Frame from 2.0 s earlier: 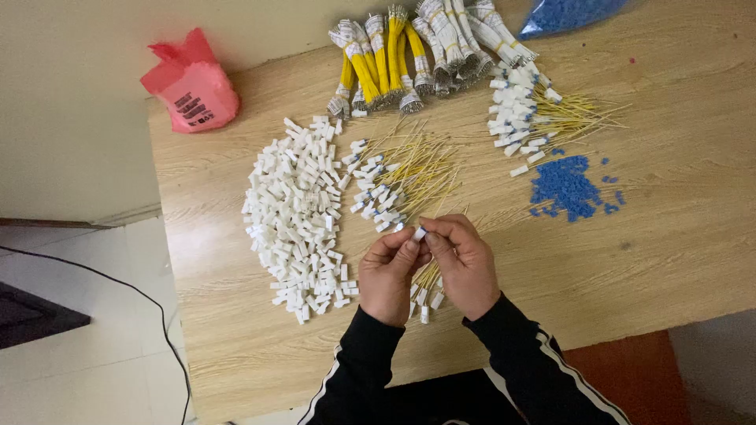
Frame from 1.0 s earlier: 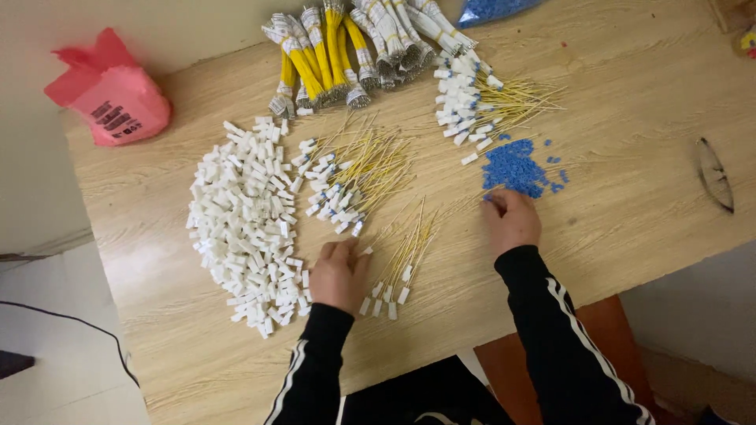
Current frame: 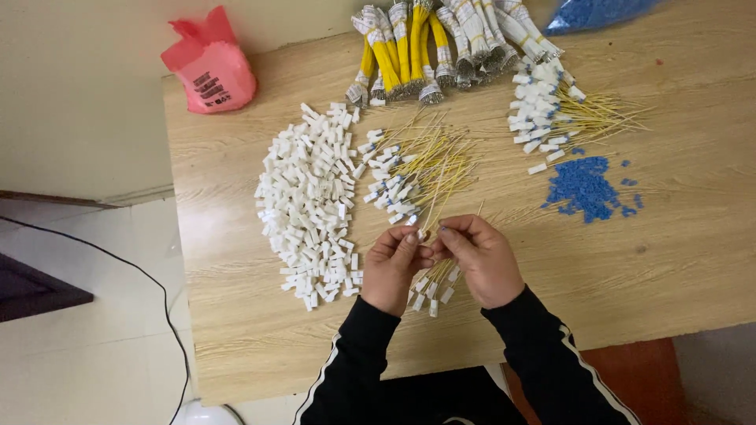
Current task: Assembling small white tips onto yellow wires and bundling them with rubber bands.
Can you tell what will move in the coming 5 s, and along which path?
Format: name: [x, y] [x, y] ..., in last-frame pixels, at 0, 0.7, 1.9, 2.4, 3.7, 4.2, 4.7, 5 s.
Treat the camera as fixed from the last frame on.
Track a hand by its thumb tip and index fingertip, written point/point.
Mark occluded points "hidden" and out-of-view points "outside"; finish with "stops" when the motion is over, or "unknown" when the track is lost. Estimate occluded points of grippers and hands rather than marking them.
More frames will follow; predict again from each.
yellow wire with white tip: [430, 213] [431, 228] [432, 214] hidden hidden hidden hidden hidden
small blue plastic clip: [442, 228] [438, 230] [436, 211] hidden hidden hidden hidden hidden
small blue plastic clip: hidden hidden hidden hidden [458, 214] [443, 221] [448, 226] [452, 220]
left hand: [413, 236]/[417, 232] [420, 233]/[426, 221] [427, 218]/[427, 208] [413, 244]/[404, 222] [406, 219]/[419, 211] stops
right hand: [443, 231]/[441, 224] [437, 235]/[436, 222] [440, 224]/[434, 207] [539, 211]/[546, 203] [454, 222]/[457, 203] [443, 227]/[443, 216] [451, 230]/[443, 213] [453, 226]/[449, 217]

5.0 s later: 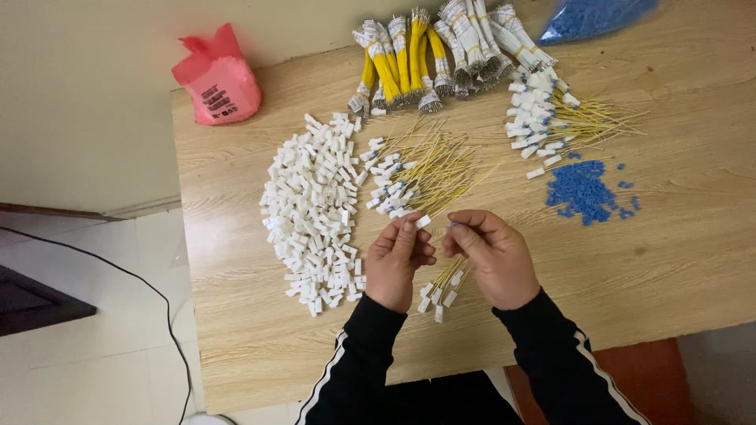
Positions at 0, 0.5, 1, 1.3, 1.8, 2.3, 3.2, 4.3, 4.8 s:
yellow wire with white tip: [444, 205] [443, 209] [429, 214] [432, 209] [430, 207] [390, 206] hidden hidden hidden
yellow wire with white tip: hidden hidden hidden hidden hidden hidden [431, 288] [407, 226] [433, 221]
small blue plastic clip: [454, 223] [441, 212] [432, 210] [434, 205] [432, 204] hidden hidden hidden hidden
left hand: [409, 223]/[422, 215] [422, 228]/[424, 215] [413, 219]/[421, 208] [421, 217]/[423, 205] [418, 212]/[422, 203] [404, 215]/[383, 197] [424, 298]/[418, 288] [392, 228]/[399, 226] [423, 237]/[419, 222]
right hand: [454, 229]/[451, 220] [442, 218]/[443, 207] [436, 220]/[433, 205] [440, 216]/[432, 200] [436, 213]/[431, 198] [543, 222]/[553, 213] [536, 217]/[547, 210] [531, 192]/[537, 190] [443, 223]/[438, 214]

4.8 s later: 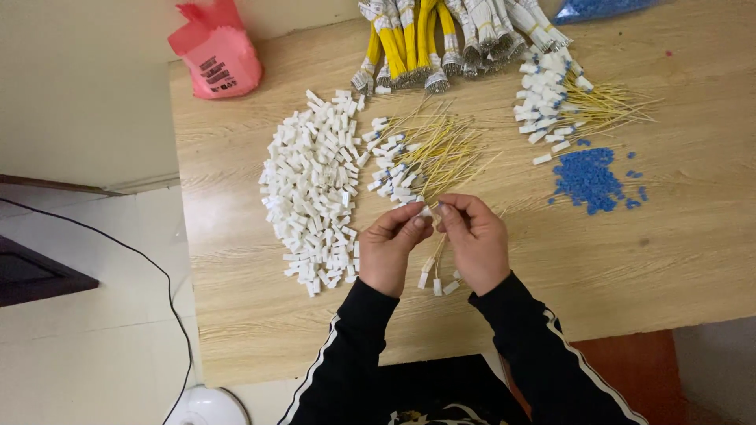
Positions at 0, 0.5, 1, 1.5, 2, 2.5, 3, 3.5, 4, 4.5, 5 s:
yellow wire with white tip: [435, 205] [431, 210] [438, 210] [432, 201] [419, 174] hidden hidden hidden hidden hidden hidden
yellow wire with white tip: [423, 277] [423, 277] [423, 277] [423, 277] [423, 277] [433, 258] [424, 209] [444, 185] [444, 199] [441, 200] [440, 191]
small blue plastic clip: hidden hidden hidden hidden hidden hidden [483, 196] [446, 181] [443, 197] [440, 199] [440, 189]
left hand: [423, 221]/[420, 205] [422, 219]/[420, 207] [432, 221]/[428, 208] [425, 210]/[423, 200] [419, 186]/[412, 167] [430, 290]/[414, 262] [413, 232]/[411, 218] [437, 203]/[431, 186] [439, 209]/[438, 193] [430, 211]/[431, 198] [433, 198]/[431, 185]
right hand: [444, 207]/[440, 198] [441, 208]/[436, 203] [449, 205]/[442, 199] [442, 203]/[435, 193] [480, 193]/[483, 174] [543, 199]/[551, 203] [485, 201]/[489, 191] [448, 182]/[446, 178] [449, 191]/[446, 186] [480, 194]/[442, 192] [473, 197]/[464, 184]

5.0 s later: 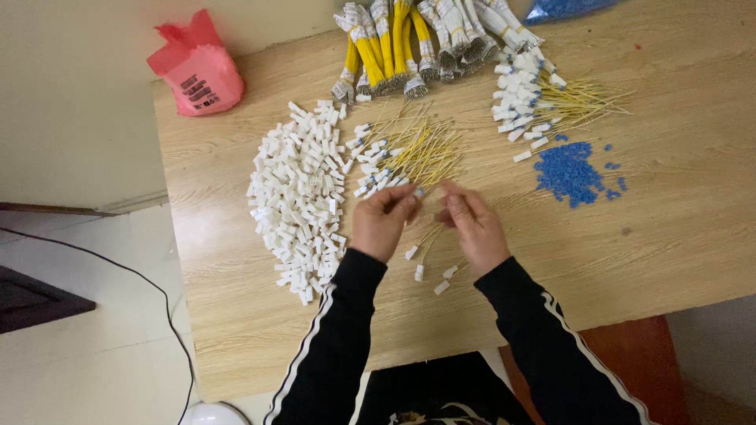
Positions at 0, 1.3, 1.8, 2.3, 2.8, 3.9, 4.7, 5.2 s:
yellow wire with white tip: [419, 243] [417, 209] [421, 212] [416, 208] [422, 207] stops
small blue plastic clip: hidden [507, 200] [484, 198] [448, 204] [438, 197] [443, 210] [448, 208] [438, 213]
left hand: [415, 201]/[413, 188] [399, 231]/[396, 222] [406, 234]/[401, 226] [413, 220]/[412, 207] stops
right hand: [453, 197]/[444, 185] [511, 198]/[501, 186] [493, 203]/[485, 194] [453, 208]/[451, 201] [442, 198]/[440, 192] [442, 214]/[440, 205] [446, 214]/[446, 201] [438, 219]/[439, 205]

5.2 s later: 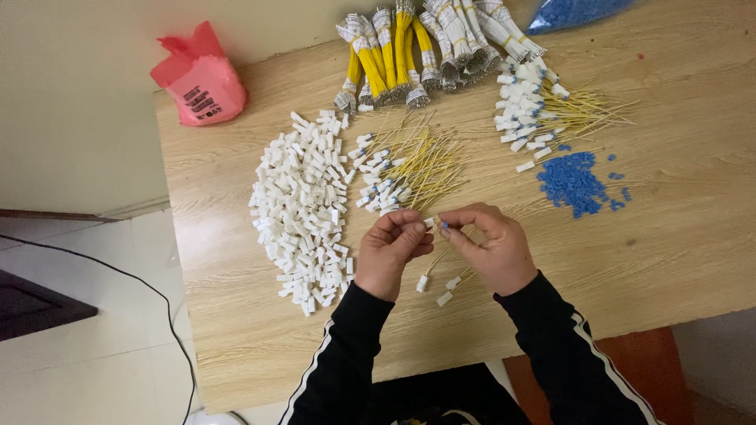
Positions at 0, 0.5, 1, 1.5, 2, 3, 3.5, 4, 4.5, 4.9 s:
yellow wire with white tip: [430, 222] [434, 229] [432, 235] [431, 231] [432, 229] [428, 215] [429, 224] [431, 213] [429, 212] [428, 206]
small blue plastic clip: [444, 224] [441, 228] [439, 235] [438, 230] [438, 226] [434, 213] [435, 222] [436, 209] [432, 210] [431, 205]
left hand: [422, 227]/[418, 218] [424, 233]/[423, 225] [422, 238]/[422, 230] [422, 233]/[423, 226] [425, 232]/[422, 225] [418, 220]/[417, 214] [422, 227]/[418, 220] [423, 219]/[421, 214] [421, 215]/[418, 213] [422, 210]/[421, 205]
right hand: [444, 230]/[445, 217] [439, 231]/[439, 224] [437, 239]/[436, 227] [437, 234]/[442, 223] [438, 233]/[444, 224] [430, 218]/[434, 212] [434, 228]/[435, 214] [436, 212]/[435, 202] stops

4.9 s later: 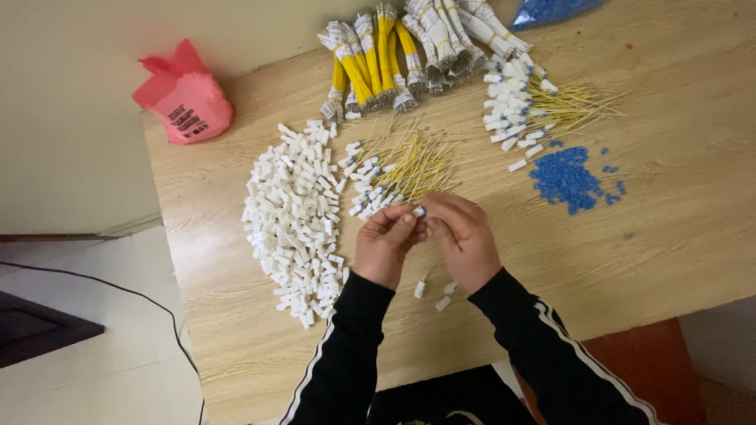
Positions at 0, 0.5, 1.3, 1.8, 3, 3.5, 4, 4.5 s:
yellow wire with white tip: [425, 277] [425, 277] [412, 237] [427, 244] [405, 223] [412, 222] [410, 220] [383, 201]
left hand: [414, 215]/[413, 210] [410, 269]/[405, 251] [398, 258]/[402, 253] [401, 258]/[400, 250] [399, 236]/[399, 222] [413, 229]/[411, 217] [404, 225]/[408, 216] [390, 210]/[374, 196]
right hand: [430, 219]/[423, 207] [536, 210]/[548, 206] [524, 183]/[536, 178] [521, 191]/[531, 186] [426, 225]/[417, 216] [423, 218]/[418, 211] [427, 227]/[416, 213] [488, 206]/[492, 193]

